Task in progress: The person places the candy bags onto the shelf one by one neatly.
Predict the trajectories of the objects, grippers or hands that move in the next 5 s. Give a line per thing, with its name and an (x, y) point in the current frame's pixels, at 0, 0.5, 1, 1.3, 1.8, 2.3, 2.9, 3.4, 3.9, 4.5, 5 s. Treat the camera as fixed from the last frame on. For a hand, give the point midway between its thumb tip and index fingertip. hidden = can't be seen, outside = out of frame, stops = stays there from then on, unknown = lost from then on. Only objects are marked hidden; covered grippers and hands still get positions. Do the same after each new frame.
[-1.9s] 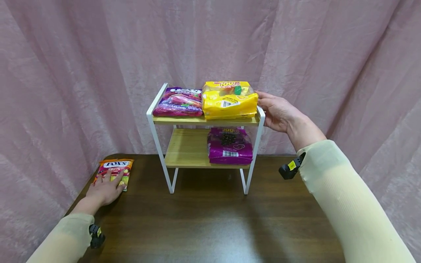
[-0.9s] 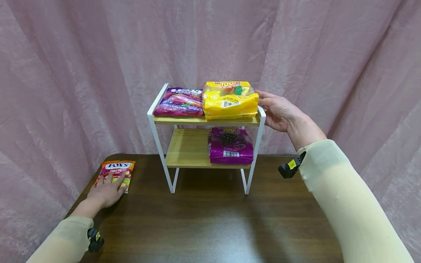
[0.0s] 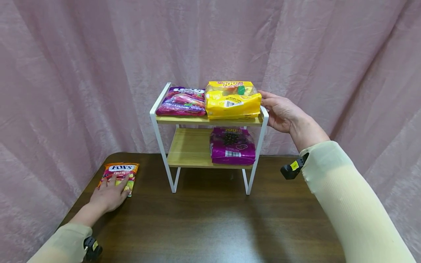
orange Fox's Fruits candy bag: (118, 179) (122, 183) (126, 189) (129, 193) (134, 199) (135, 198) (137, 198) (137, 199) (137, 202) (140, 210) (146, 218)
left hand: (129, 183) (132, 188) (137, 194) (141, 198) (146, 205) (145, 202) (140, 194) (139, 200) (141, 204) (144, 213) (152, 220)

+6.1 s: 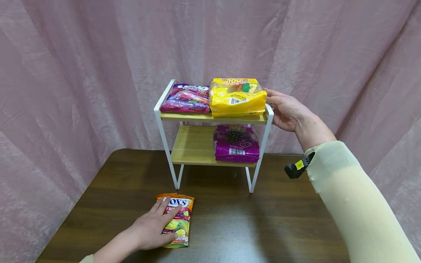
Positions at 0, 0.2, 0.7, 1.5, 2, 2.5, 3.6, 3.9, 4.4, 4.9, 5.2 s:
orange Fox's Fruits candy bag: (173, 219) (177, 219) (190, 219) (204, 218) stops
left hand: (179, 221) (184, 221) (198, 220) (213, 219) (214, 219) (213, 213) (174, 191) (173, 192) (174, 193) (176, 194) (179, 195)

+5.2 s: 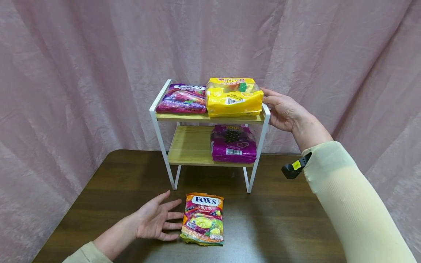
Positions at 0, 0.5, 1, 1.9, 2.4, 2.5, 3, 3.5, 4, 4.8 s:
orange Fox's Fruits candy bag: (203, 218) (203, 218) (203, 218) (203, 217) (201, 216) (201, 215) (200, 216) (199, 216) (198, 216) (196, 214)
left hand: (176, 196) (179, 195) (180, 196) (187, 206) (186, 215) (186, 215) (185, 211) (183, 211) (182, 214) (179, 212)

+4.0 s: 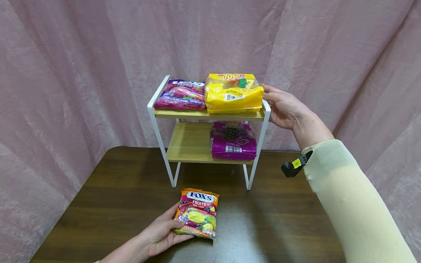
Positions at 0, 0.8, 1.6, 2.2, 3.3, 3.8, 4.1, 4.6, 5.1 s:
orange Fox's Fruits candy bag: (197, 214) (195, 212) (189, 202) (186, 189) (186, 170) stops
left hand: (182, 212) (178, 209) (172, 200) (168, 188) (170, 170) (171, 171) (173, 174) (177, 183) (175, 180)

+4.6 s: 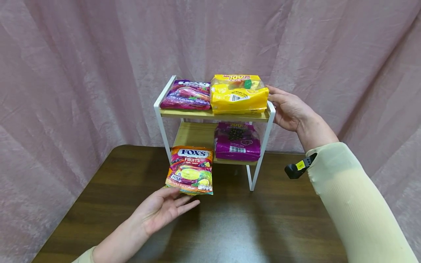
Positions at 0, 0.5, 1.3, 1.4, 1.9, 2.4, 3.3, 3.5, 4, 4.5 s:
orange Fox's Fruits candy bag: (191, 170) (191, 169) (191, 161) (191, 160) (191, 161) (191, 161) (192, 154) (192, 153) (192, 153) (193, 148)
left hand: (181, 182) (179, 178) (180, 170) (181, 170) (183, 173) (183, 173) (185, 165) (184, 166) (182, 168) (181, 164)

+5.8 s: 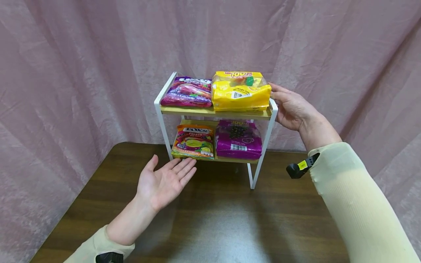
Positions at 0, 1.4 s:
left hand: (169, 155) (173, 167)

